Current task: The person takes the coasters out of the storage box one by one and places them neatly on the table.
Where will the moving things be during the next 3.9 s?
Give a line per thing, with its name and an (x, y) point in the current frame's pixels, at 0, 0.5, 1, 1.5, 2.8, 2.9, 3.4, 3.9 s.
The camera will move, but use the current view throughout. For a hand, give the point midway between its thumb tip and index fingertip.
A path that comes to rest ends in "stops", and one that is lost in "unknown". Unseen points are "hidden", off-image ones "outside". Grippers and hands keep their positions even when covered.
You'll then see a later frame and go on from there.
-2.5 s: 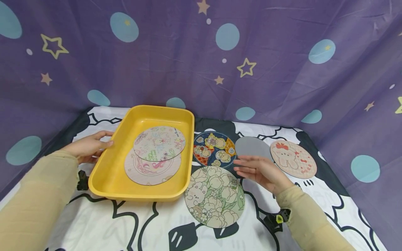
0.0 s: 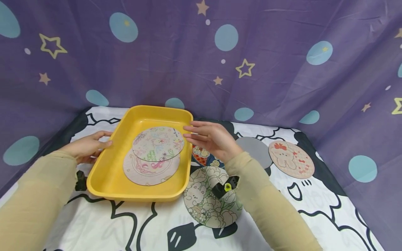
right hand: (187, 125) (179, 119) (174, 117) (172, 117) (172, 122) stops

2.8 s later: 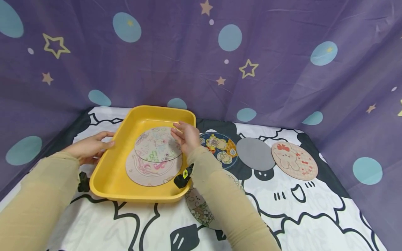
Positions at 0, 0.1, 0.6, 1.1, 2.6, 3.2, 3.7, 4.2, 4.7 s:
white round coaster with pastel doodles: (161, 144) (161, 144) (161, 144) (161, 144) (159, 144) (153, 146) stops
right hand: (175, 123) (174, 123) (174, 123) (175, 122) (173, 127) (172, 130) (173, 132) (173, 133) (170, 138)

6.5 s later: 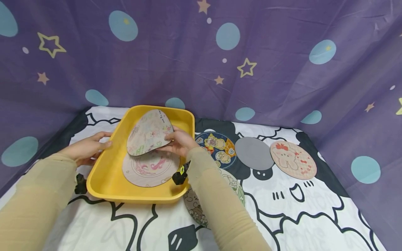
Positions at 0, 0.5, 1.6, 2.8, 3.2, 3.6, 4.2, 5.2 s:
white round coaster with pastel doodles: (150, 133) (149, 128) (150, 112) (176, 119) (187, 123) (195, 127) (209, 133) (231, 147)
right hand: (159, 130) (161, 127) (166, 117) (192, 125) (203, 130) (212, 135) (226, 141) (249, 156)

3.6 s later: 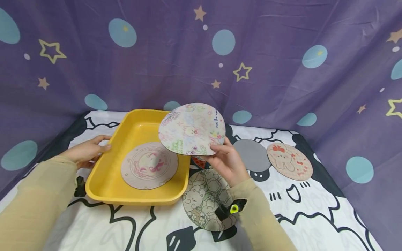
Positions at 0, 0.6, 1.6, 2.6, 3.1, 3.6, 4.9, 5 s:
white round coaster with pastel doodles: (192, 130) (207, 135) (228, 148) (254, 161) (261, 169) (268, 176) (271, 193) (271, 194)
right hand: (209, 137) (223, 142) (245, 157) (275, 169) unknown

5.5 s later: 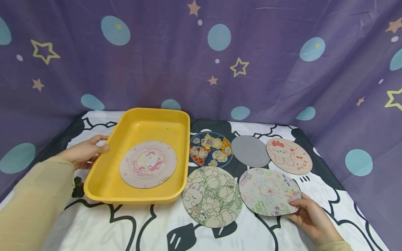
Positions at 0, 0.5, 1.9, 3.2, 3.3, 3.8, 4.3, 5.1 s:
right hand: (285, 195) (283, 198) (290, 194) (267, 163) (265, 161) (256, 153) (247, 149) (230, 146)

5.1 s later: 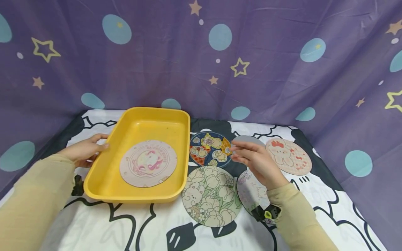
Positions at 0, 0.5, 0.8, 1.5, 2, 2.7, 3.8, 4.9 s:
right hand: (230, 146) (222, 143) (217, 142) (203, 137) (187, 132) (171, 125) (159, 120) (157, 127)

